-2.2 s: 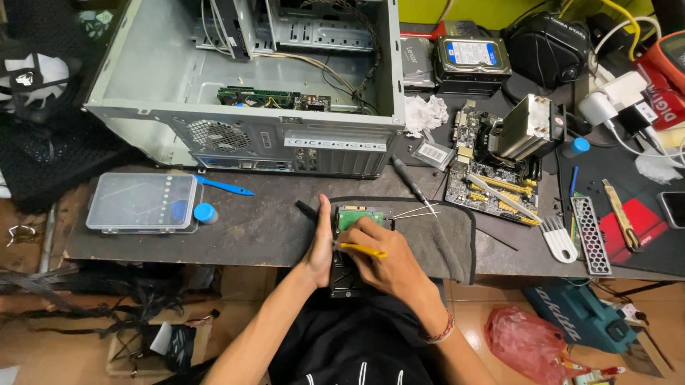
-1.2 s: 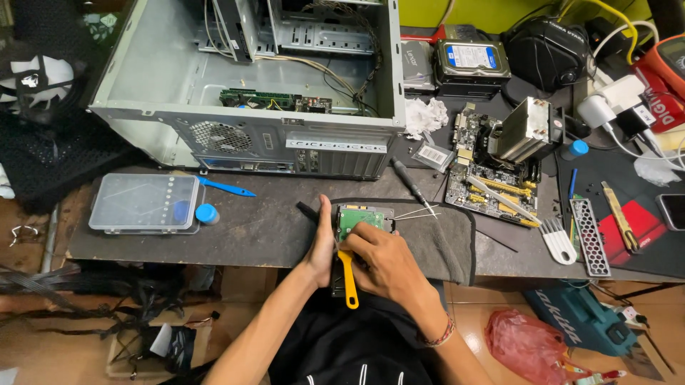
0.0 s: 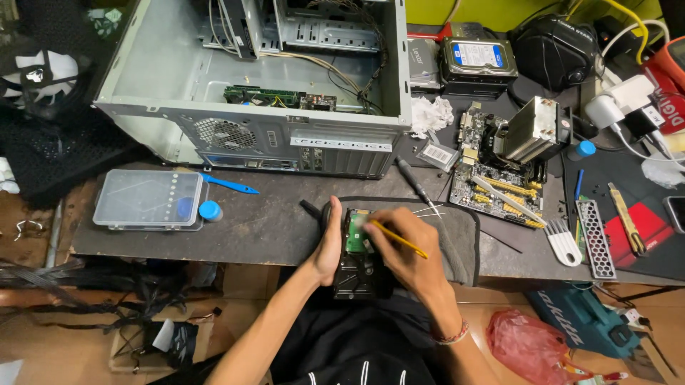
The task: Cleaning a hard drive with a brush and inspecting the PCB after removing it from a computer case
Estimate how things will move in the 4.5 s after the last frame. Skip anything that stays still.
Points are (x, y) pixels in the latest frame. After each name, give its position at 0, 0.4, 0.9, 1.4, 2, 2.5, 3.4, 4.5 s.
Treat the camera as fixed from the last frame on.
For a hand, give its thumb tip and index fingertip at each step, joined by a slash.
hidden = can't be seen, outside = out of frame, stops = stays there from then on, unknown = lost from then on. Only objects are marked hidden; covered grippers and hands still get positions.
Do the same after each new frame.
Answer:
yellow-handled brush: (394, 236) (372, 254) (414, 241) (383, 260) (376, 252) (397, 256) (406, 263) (359, 290)
left hand: (333, 193)/(365, 207) (336, 190)/(384, 224) (337, 189)/(393, 219) (336, 199)/(381, 225) (336, 194)/(381, 221) (339, 196)/(389, 222) (327, 186)/(385, 207) (314, 196)/(390, 213)
right hand: (367, 228)/(367, 223) (350, 242)/(349, 238) (394, 247)/(398, 243) (360, 265)/(360, 259) (358, 261)/(358, 260) (375, 269)/(382, 264) (387, 281)/(392, 277) (344, 302)/(341, 300)

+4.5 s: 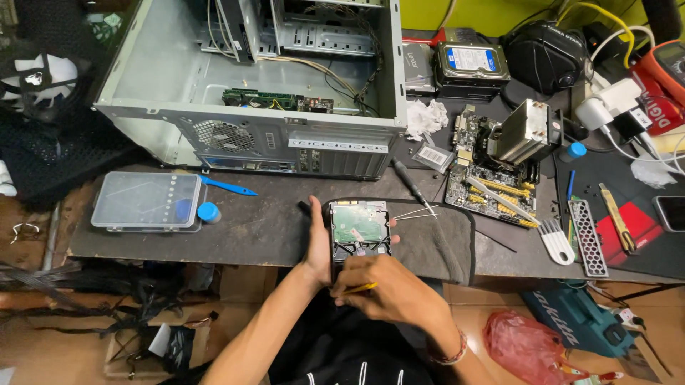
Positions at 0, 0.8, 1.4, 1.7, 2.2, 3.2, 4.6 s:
yellow-handled brush: (356, 289) (372, 273) (411, 231) (397, 260) (366, 265) (406, 233) (391, 198)
left hand: (311, 197)/(386, 213) (320, 191)/(381, 208) (328, 192)/(382, 213) (328, 191)/(389, 218) (326, 190)/(386, 218) (335, 193)/(386, 218) (320, 187)/(371, 194)
right hand: (341, 301)/(338, 299) (356, 289)/(358, 287) (386, 242)/(389, 236) (376, 277)/(379, 273) (343, 264)/(343, 265) (379, 225)/(378, 220) (391, 216)/(396, 191)

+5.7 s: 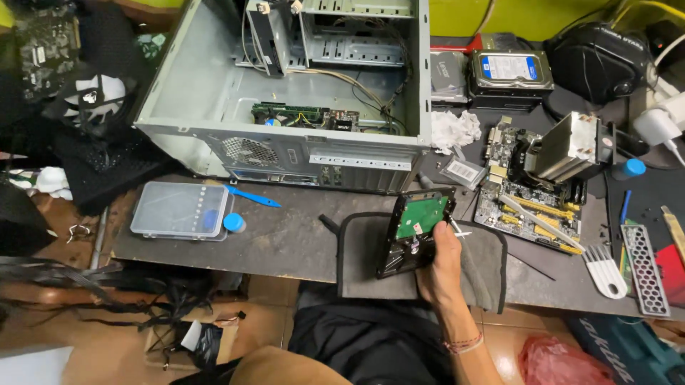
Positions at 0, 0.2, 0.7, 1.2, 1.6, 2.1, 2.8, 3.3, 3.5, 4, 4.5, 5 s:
hard drive with green circuit board: (415, 232) (410, 233) (423, 230) (418, 221) (416, 214) (415, 221) (421, 222) (421, 226) (421, 226) (424, 233) stops
left hand: (394, 384)/(449, 315) (427, 381)/(451, 306) (417, 242)/(410, 229) (410, 242)/(404, 224) (412, 238)/(404, 218) (408, 239)/(401, 218) (409, 236)/(407, 211) (413, 238)/(406, 209) (413, 239)/(406, 212) (414, 248)/(410, 220) (417, 248)/(414, 225) (416, 249)/(411, 230)
right hand: (440, 226)/(422, 221) (445, 228)/(419, 228) (458, 236)/(443, 213) (448, 237)/(437, 209) (452, 235)/(436, 217) (446, 231)/(435, 219) (451, 229)/(433, 213) (451, 235)/(442, 201) (451, 235)/(441, 201) (456, 250)/(442, 225) (453, 247)/(434, 228) (454, 249)/(432, 230)

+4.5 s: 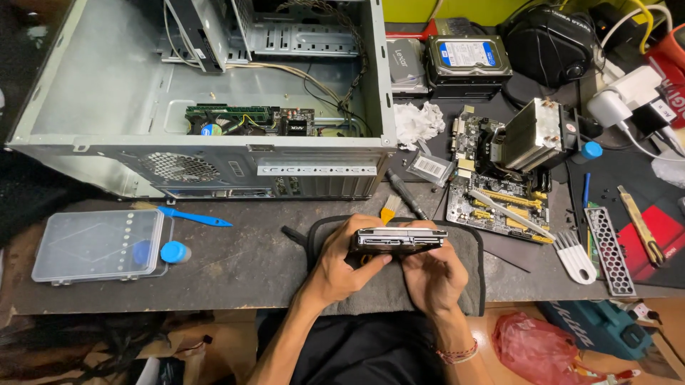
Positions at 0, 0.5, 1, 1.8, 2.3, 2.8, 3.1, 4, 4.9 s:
hard drive with green circuit board: (398, 241) (395, 244) (393, 243) (385, 221) (400, 223) (402, 216) (404, 212) (405, 216) (373, 234)
left hand: (389, 257)/(383, 232) (388, 257)/(381, 238) (386, 255)/(377, 235) (389, 259)/(371, 215) (394, 276)/(390, 230) (380, 245)/(390, 219) (361, 232)/(378, 206) (362, 234)/(380, 210) (347, 234)/(360, 222)
right hand: (429, 251)/(406, 231) (429, 253)/(404, 233) (428, 253)/(405, 233) (420, 228)/(403, 218) (422, 225)/(406, 214) (426, 224)/(412, 212) (436, 227)/(422, 221) (437, 235)/(425, 219) (415, 255)/(407, 245)

